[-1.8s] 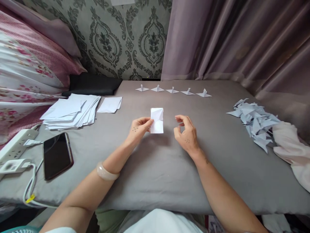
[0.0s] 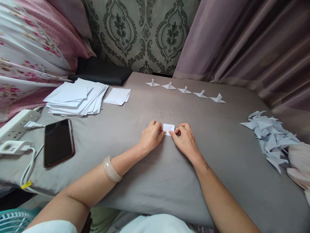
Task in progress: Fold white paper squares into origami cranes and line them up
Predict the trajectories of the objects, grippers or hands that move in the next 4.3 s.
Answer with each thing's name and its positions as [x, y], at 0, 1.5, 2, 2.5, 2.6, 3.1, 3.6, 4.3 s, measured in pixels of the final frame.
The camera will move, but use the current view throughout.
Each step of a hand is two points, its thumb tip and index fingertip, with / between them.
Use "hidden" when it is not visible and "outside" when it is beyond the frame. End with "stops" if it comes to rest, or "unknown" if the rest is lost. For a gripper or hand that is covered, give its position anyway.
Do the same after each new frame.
left hand: [164, 131]/[162, 131] [164, 132]/[162, 134] [162, 131]/[159, 132] [161, 134]/[165, 131] [161, 135]/[166, 135] [166, 139]/[166, 133] [168, 140]/[165, 131] [170, 138]/[168, 126]
right hand: [171, 132]/[175, 135] [172, 134]/[171, 135] [172, 132]/[173, 135] [180, 138]/[175, 132] [181, 139]/[176, 133] [177, 139]/[174, 137] [178, 138]/[173, 136] [175, 133]/[174, 134]

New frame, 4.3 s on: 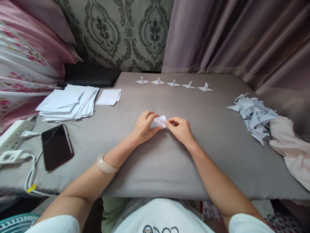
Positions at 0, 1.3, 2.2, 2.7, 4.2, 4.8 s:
white origami paper: [160, 122] [156, 120] [156, 119] stops
left hand: [162, 128]/[159, 117] [148, 113]/[147, 113] [156, 130]/[158, 127] [156, 124]/[156, 124] [159, 127]/[156, 125] [150, 125]/[156, 125]
right hand: [166, 122]/[166, 124] [163, 125]/[161, 121] [166, 129]/[162, 124] [164, 127]/[162, 125] [167, 126]/[160, 127] [166, 129]/[158, 127]

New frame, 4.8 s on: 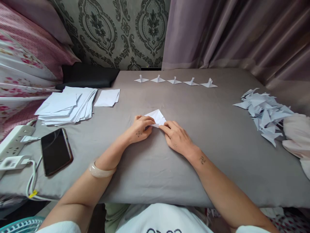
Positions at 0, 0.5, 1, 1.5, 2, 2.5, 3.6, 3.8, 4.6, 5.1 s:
left hand: [150, 128]/[156, 127] [154, 123]/[152, 116] [158, 126]/[161, 124] [158, 129]/[162, 129] [163, 133]/[167, 128] [160, 127]/[162, 128] [160, 130]/[158, 131] [160, 128]/[156, 131] [154, 124]/[158, 114] [159, 127]/[162, 128]
right hand: [167, 131]/[159, 129] [167, 132]/[158, 129] [168, 130]/[159, 128] [167, 125]/[167, 129] [172, 126]/[169, 127] [166, 124]/[167, 124] [168, 128]/[167, 130] [168, 127]/[168, 129] [168, 131]/[161, 129] [171, 134]/[164, 134]

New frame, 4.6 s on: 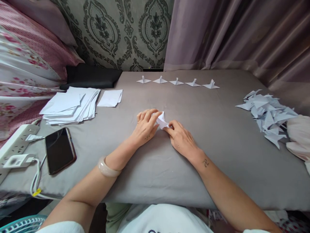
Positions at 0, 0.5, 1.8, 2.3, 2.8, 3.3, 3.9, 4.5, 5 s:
left hand: [156, 124]/[160, 114] [162, 128]/[164, 129] [158, 127]/[160, 130] [160, 126]/[162, 122] [160, 123]/[160, 115] [164, 130]/[167, 130] [168, 134]/[171, 130] [159, 128]/[160, 128] [162, 129]/[162, 122]
right hand: [170, 132]/[163, 130] [173, 134]/[166, 134] [174, 127]/[170, 129] [173, 128]/[172, 127] [174, 132]/[166, 131] [178, 135]/[169, 135] [175, 128]/[176, 128] [173, 127]/[171, 129] [172, 127]/[169, 127]

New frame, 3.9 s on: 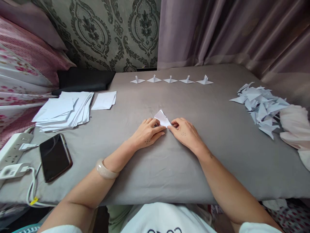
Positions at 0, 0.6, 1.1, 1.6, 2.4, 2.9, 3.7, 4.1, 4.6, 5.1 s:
white origami paper: [162, 119] [158, 120] [158, 119] [158, 119] [160, 118] [161, 118] [168, 129] [172, 136] [176, 140] [159, 113]
left hand: [163, 133]/[166, 128] [154, 127]/[155, 128] [157, 128]/[156, 121] [154, 126]/[156, 122] [160, 130]/[164, 128] [162, 131]/[165, 129] [157, 123]/[162, 118] [163, 130]/[168, 123] [167, 137]/[167, 135] [153, 117]/[151, 118]
right hand: [171, 126]/[171, 126] [168, 125]/[167, 128] [167, 125]/[164, 126] [168, 130]/[160, 127] [173, 133]/[164, 134] [174, 128]/[170, 129] [173, 121]/[169, 122] [172, 124]/[169, 125] [171, 125]/[170, 126] [179, 111]/[179, 109]

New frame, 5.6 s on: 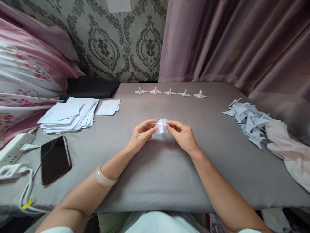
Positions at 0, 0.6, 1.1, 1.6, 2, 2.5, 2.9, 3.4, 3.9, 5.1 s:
white origami paper: [161, 126] [160, 132] [160, 133] [161, 138] [161, 129] [164, 135] [164, 137] [159, 132] [159, 125] [159, 128]
left hand: [158, 128]/[157, 122] [160, 131]/[158, 131] [161, 130]/[156, 129] [164, 137]/[162, 133] [160, 130]/[155, 128] [165, 136]/[162, 138] [165, 136]/[162, 138] [158, 132]/[158, 133] [155, 125]/[157, 126] [157, 126]/[156, 129]
right hand: [167, 127]/[165, 124] [164, 129]/[163, 129] [161, 132]/[162, 131] [163, 131]/[164, 128] [161, 130]/[160, 127] [164, 128]/[161, 132] [163, 128]/[161, 134] [160, 131]/[160, 133] [161, 126]/[159, 127] [163, 126]/[162, 129]

